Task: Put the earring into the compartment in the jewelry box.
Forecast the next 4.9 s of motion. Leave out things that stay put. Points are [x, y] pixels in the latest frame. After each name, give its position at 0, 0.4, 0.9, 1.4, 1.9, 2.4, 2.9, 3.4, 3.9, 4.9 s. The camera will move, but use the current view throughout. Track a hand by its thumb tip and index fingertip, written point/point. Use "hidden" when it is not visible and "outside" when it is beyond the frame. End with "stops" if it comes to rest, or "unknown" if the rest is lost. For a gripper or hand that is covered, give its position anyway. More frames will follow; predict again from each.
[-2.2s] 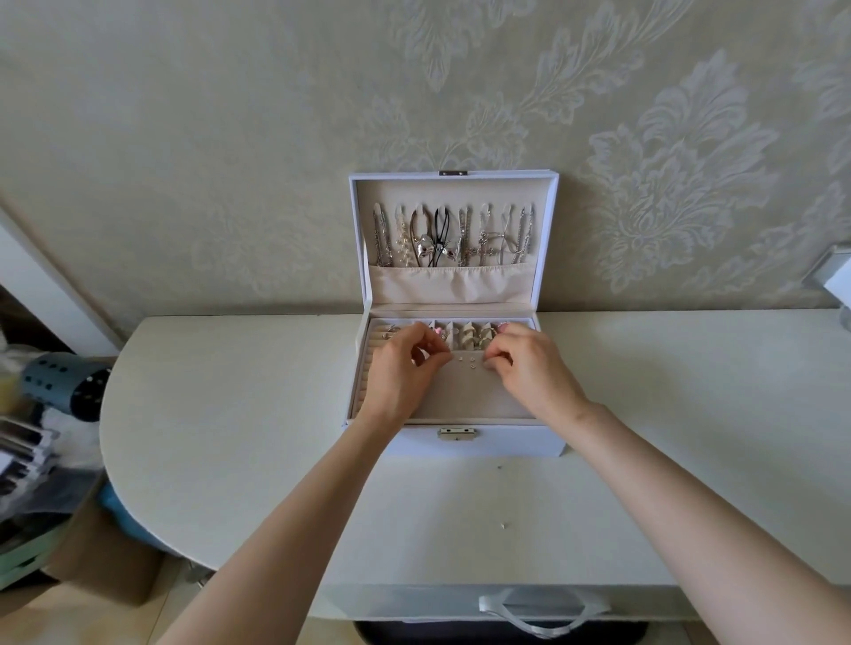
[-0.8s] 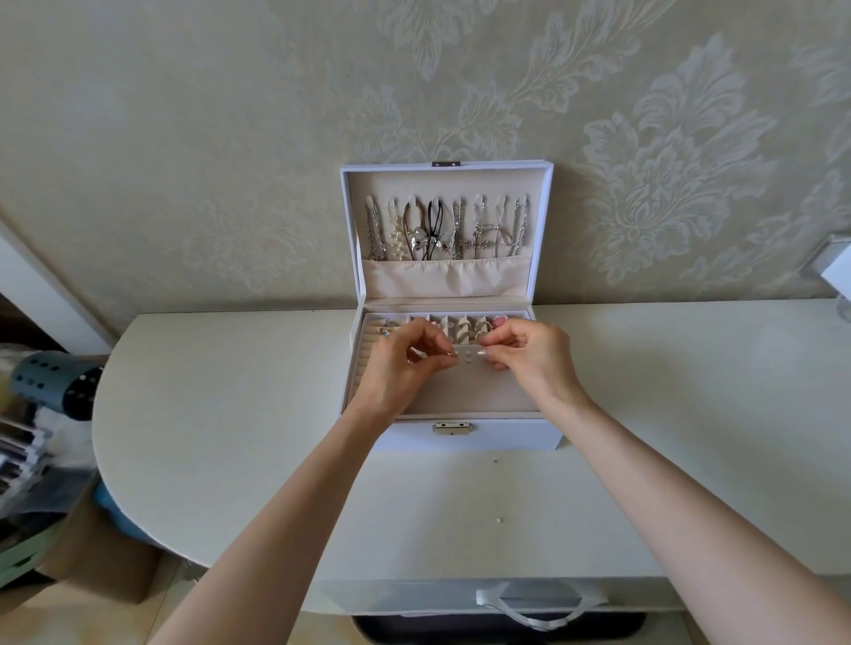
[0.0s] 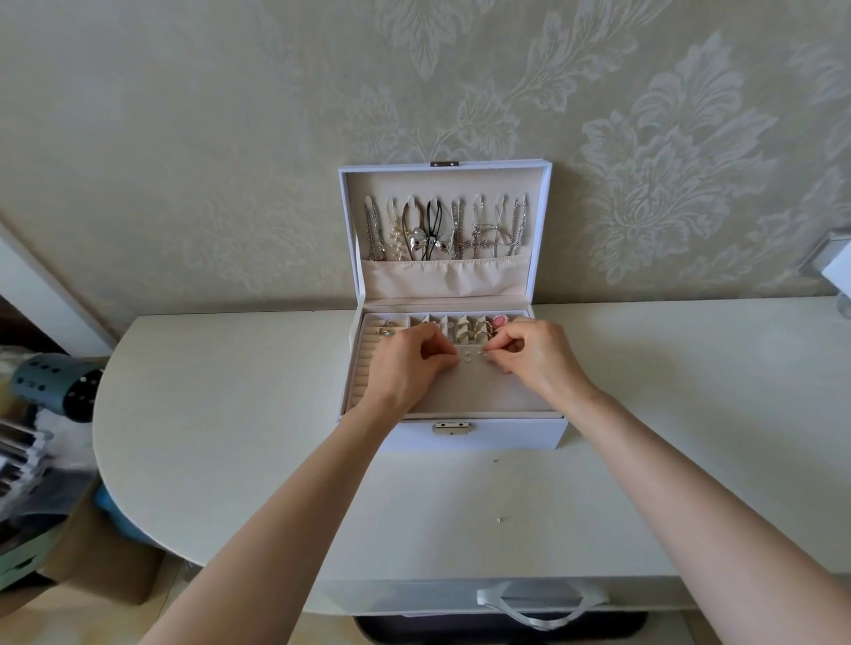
small stud earring: [496, 460] [496, 460] [496, 460] [496, 460] [496, 460] [493, 461] [495, 450] [456, 339] [447, 340] [453, 349]
small stud earring: [500, 520] [500, 520] [500, 520] [500, 520] [500, 520] [502, 519] [491, 485] [438, 344] [432, 342] [418, 342]
left hand: [456, 358]/[456, 356] [455, 352]/[456, 349] [455, 350]/[451, 351] [452, 371]/[448, 367] [463, 440]/[459, 433] [518, 525]/[498, 509] [490, 482]/[483, 483] [438, 351]/[432, 340] [431, 346]/[429, 349] [416, 345]/[413, 342]
right hand: [487, 357]/[487, 357] [490, 357]/[488, 361] [490, 358]/[488, 361] [486, 366]/[493, 380] [526, 430]/[521, 429] [497, 456]/[495, 451] [503, 455]/[508, 460] [462, 349]/[462, 347] [455, 357]/[444, 340] [461, 353]/[455, 347]

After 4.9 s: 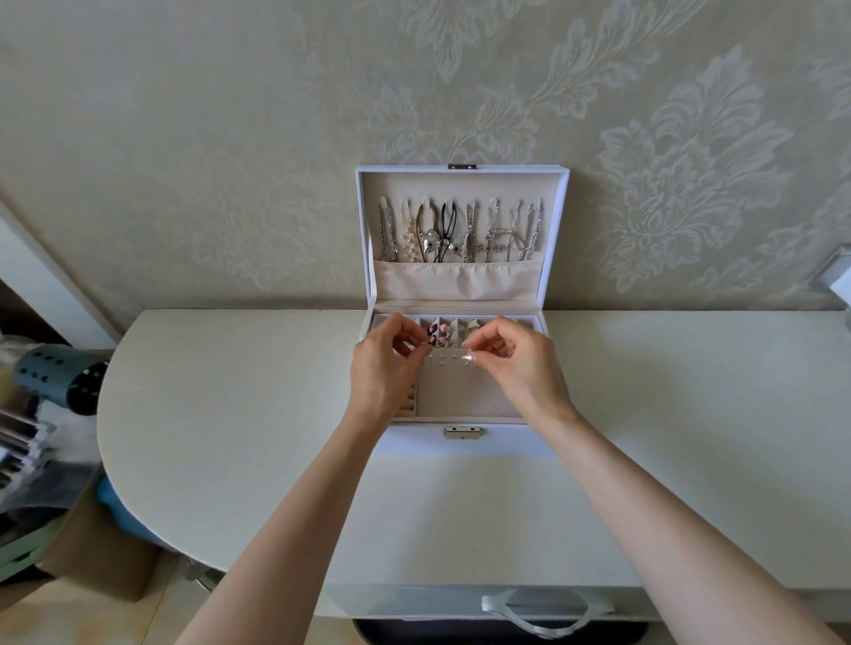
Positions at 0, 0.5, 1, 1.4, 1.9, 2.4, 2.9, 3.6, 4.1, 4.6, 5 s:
small stud earring: [465, 352] [466, 354] [474, 344] [474, 344] [470, 347] [471, 354] [467, 353] [430, 354] [433, 361] stops
small stud earring: [429, 344] [435, 352] [454, 360] [454, 359] [455, 362] hidden hidden [455, 363] stops
left hand: [427, 348]/[425, 344] [437, 358]/[429, 340] [453, 358]/[448, 356] [455, 357]/[447, 352] [453, 361]/[454, 356] [463, 353]/[463, 342] [464, 359]/[458, 359] [426, 354]/[425, 356] stops
right hand: [473, 357]/[468, 350] [472, 357]/[468, 352] [481, 351]/[480, 342] [481, 352]/[478, 343] [479, 355]/[468, 341] [468, 360]/[482, 338] [462, 366]/[473, 350] [505, 337]/[507, 331] stops

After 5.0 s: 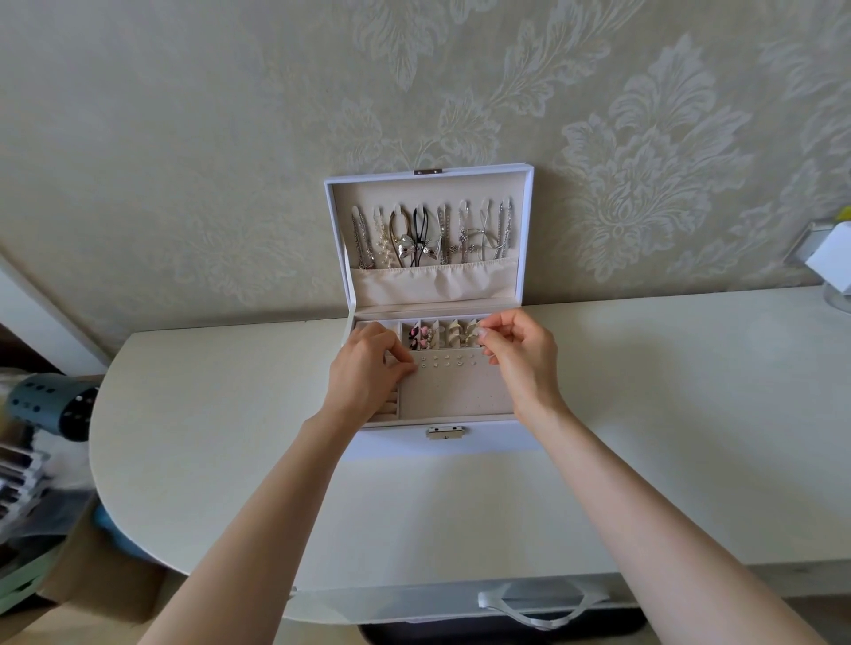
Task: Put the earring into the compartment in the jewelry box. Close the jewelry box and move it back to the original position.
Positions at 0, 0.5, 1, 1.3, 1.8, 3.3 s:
white jewelry box: [443, 372] [443, 372] [443, 372] [440, 367] [443, 379] [573, 349]
left hand: [411, 362]/[407, 364] [406, 384]/[409, 380] [328, 239]/[333, 245] [292, 230]/[326, 251] [327, 361]/[352, 354] [524, 381]/[512, 347]
right hand: [484, 335]/[482, 331] [479, 339]/[474, 337] [571, 229]/[559, 243] [581, 195]/[545, 227] [536, 371]/[526, 355] [671, 352]/[663, 345]

